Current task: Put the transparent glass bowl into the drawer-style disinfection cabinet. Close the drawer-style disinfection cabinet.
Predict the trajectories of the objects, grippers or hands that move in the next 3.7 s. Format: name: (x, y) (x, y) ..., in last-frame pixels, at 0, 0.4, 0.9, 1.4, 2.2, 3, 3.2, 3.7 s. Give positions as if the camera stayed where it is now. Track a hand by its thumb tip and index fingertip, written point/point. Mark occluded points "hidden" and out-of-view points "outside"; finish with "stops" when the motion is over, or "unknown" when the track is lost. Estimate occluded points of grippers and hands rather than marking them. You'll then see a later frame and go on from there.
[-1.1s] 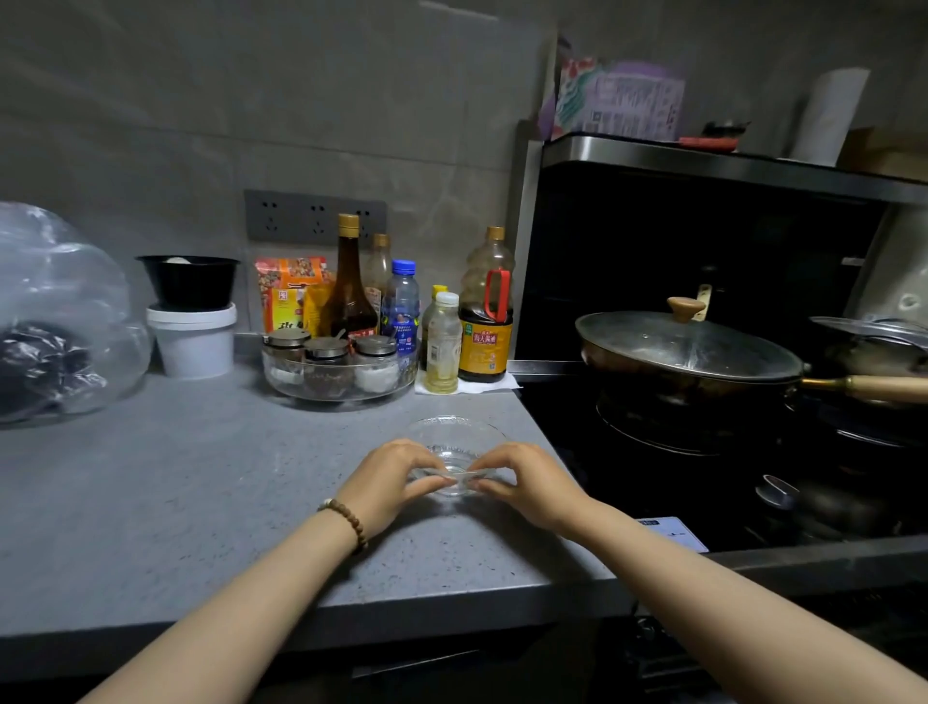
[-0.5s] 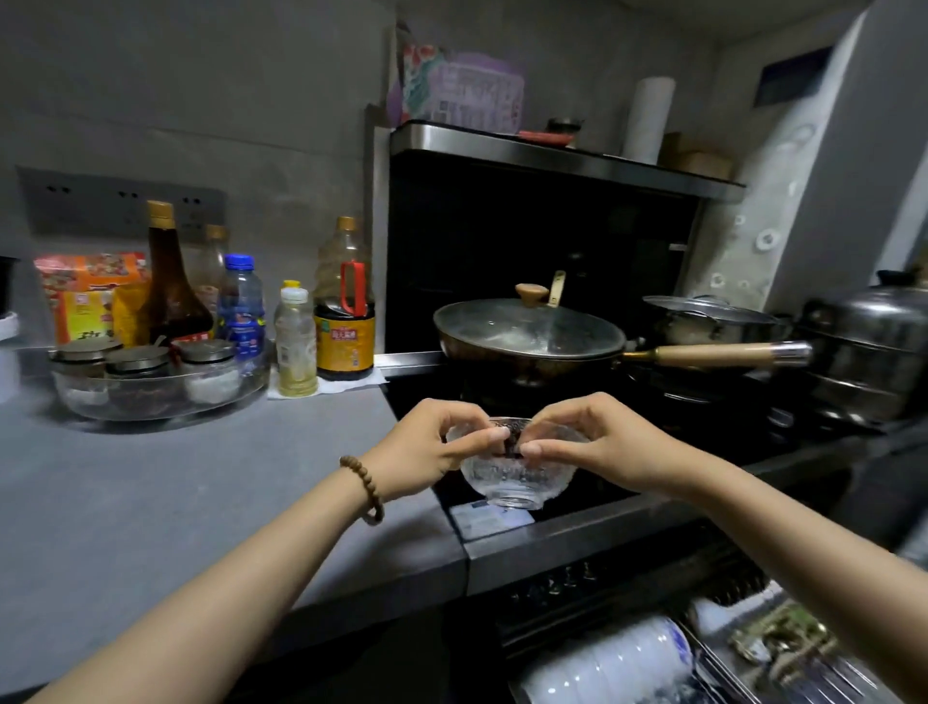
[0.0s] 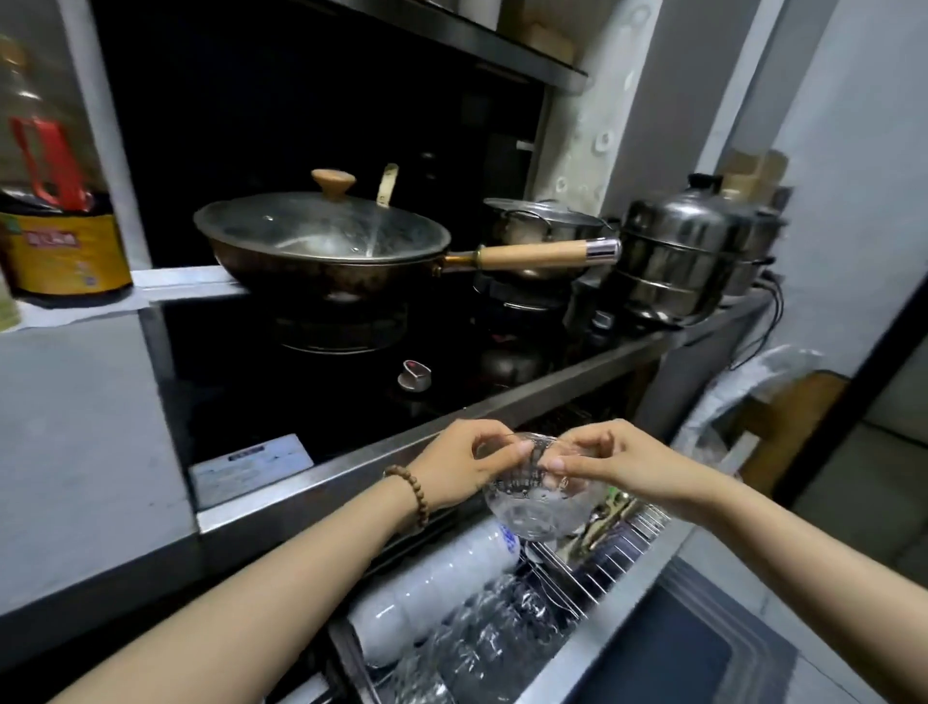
transparent glass bowl: (542, 488) (568, 517) (559, 556) (552, 571) (533, 589) (533, 589) (533, 589) hidden
steel disinfection cabinet drawer: (529, 588) (529, 588) (529, 588) (529, 588) (529, 588) (546, 599) (531, 584) (493, 530)
left hand: (531, 443)/(530, 460) (529, 534)/(511, 497) (530, 598)/(500, 545) (531, 604)/(502, 548) (528, 603)/(499, 548) (481, 528)/(476, 444) (436, 492)/(419, 406) (431, 485)/(417, 408)
right hand: (542, 463)/(536, 468) (564, 501)/(561, 504) (552, 537)/(557, 550) (541, 557)/(548, 567) (534, 527)/(536, 521) (534, 615)/(624, 566) (519, 593)/(599, 547) (457, 509)/(510, 472)

